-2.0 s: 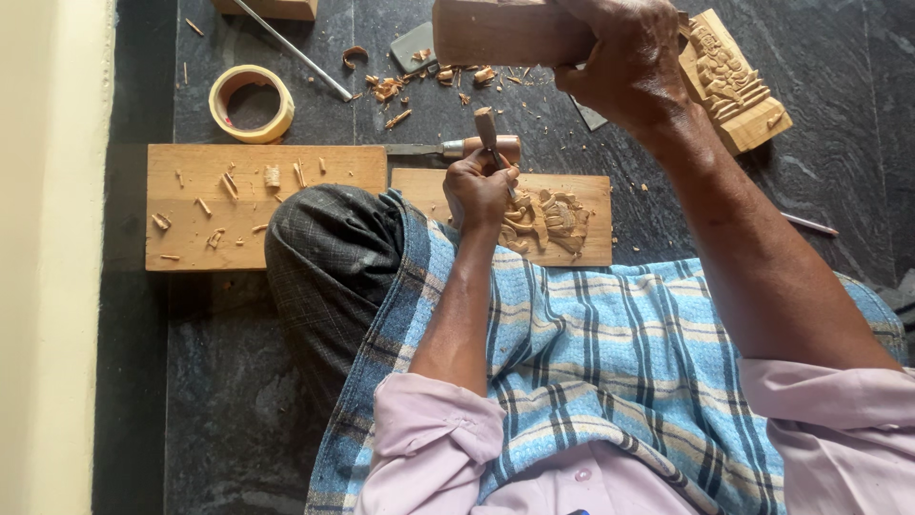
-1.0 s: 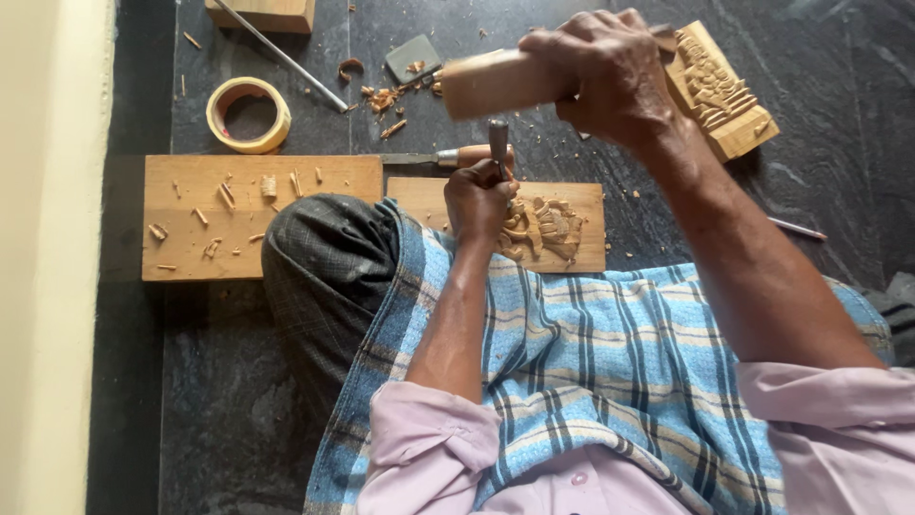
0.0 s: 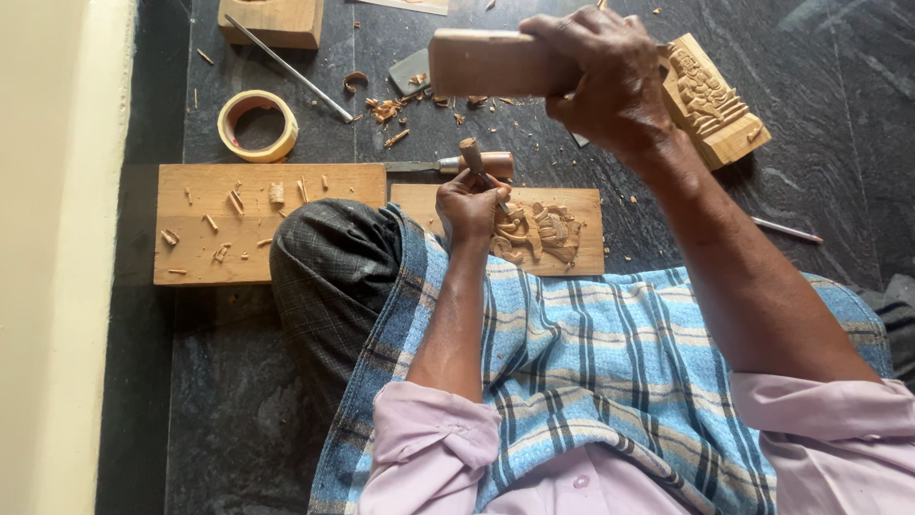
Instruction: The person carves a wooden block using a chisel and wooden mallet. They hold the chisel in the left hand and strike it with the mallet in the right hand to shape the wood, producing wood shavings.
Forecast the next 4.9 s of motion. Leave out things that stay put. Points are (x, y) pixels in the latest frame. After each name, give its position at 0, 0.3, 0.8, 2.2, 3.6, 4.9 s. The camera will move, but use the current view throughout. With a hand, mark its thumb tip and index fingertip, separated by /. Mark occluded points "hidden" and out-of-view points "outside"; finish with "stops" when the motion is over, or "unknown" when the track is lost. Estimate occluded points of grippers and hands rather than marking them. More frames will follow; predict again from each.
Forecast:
wooden block mallet: (529, 64) (523, 89) (527, 90) (641, 143) (651, 201) (633, 215)
slim carving chisel with dark handle: (479, 170) (484, 171) (494, 172) (458, 126) (527, 96) (462, 107)
wide chisel with thick light wooden handle: (449, 164) (449, 164) (449, 164) (449, 164) (476, 131) (514, 119)
left hand: (508, 186)/(502, 179) (507, 188)/(503, 185) (508, 189)/(509, 185) (494, 136)/(492, 128) (548, 115)/(550, 118) (482, 108)/(491, 99)
right hand: (548, 86)/(535, 33) (525, 87)/(502, 70) (540, 96)/(518, 66) (633, 191)/(653, 134) (634, 229)/(653, 195) (620, 235)/(632, 210)

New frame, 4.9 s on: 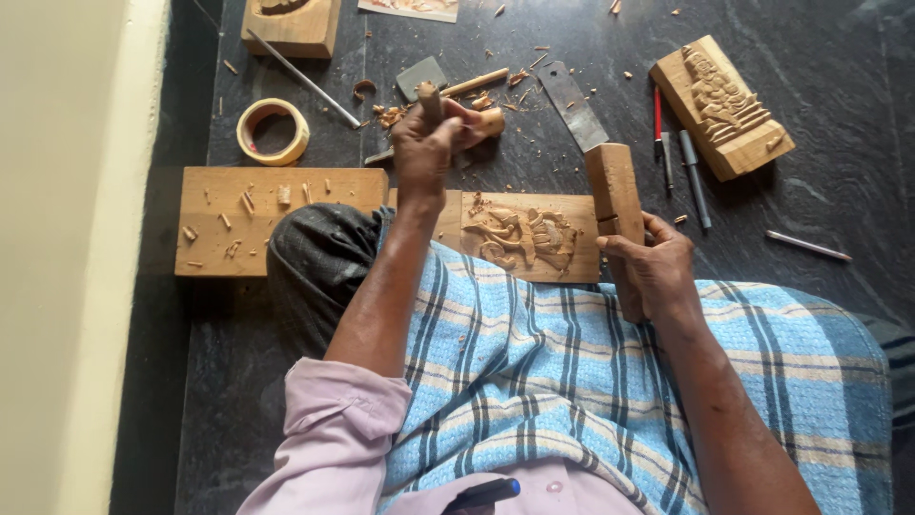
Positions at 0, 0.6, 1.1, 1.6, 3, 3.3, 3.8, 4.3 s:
wooden block mallet: (619, 222) (646, 188) (622, 197) (659, 177) (663, 166) (633, 183) (632, 180) (617, 128)
slim carving chisel with dark handle: (435, 117) (438, 105) (491, 147) (611, 209) (450, 200) (469, 198) (465, 204) (462, 207)
left hand: (455, 117)/(462, 108) (454, 96)/(457, 99) (503, 140)/(506, 130) (614, 204)/(613, 204) (459, 194)/(453, 190) (477, 192)/(471, 188) (475, 201)/(478, 196) (476, 205)/(471, 200)
right hand: (602, 243)/(621, 216) (624, 211)/(653, 185) (608, 225)/(632, 204) (639, 210)/(657, 196) (634, 199)/(658, 180) (616, 212)/(633, 198) (613, 210)/(632, 193) (611, 192)/(633, 142)

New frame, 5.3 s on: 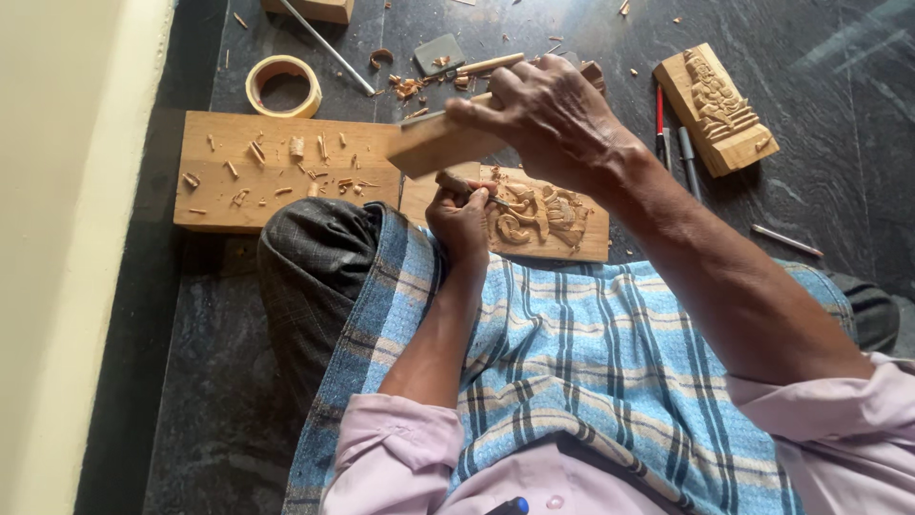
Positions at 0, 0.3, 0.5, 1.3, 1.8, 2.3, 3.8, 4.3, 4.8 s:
wooden block mallet: (479, 126) (472, 123) (471, 95) (476, 129) (498, 82) (486, 93) (488, 93) (483, 120) (478, 126)
right hand: (491, 128)/(448, 109) (479, 126)/(446, 100) (490, 95)/(454, 66) (483, 128)/(441, 107) (528, 77)/(487, 55) (521, 90)/(470, 61) (510, 89)/(469, 67) (499, 118)/(457, 96) (491, 130)/(447, 108)

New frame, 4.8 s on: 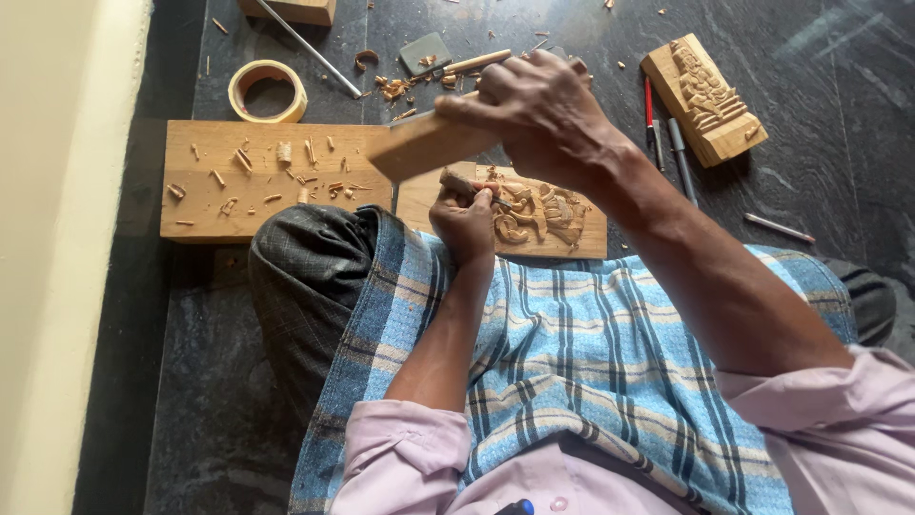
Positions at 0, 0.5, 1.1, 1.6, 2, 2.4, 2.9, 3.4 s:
wooden block mallet: (469, 126) (466, 132) (486, 94) (476, 137) (460, 135) (481, 112) (480, 145) (481, 146)
right hand: (481, 130)/(437, 109) (483, 136)/(442, 114) (510, 88)/(467, 71) (488, 130)/(446, 116) (476, 140)/(440, 114) (503, 106)/(465, 84) (492, 136)/(451, 117) (482, 147)/(447, 130)

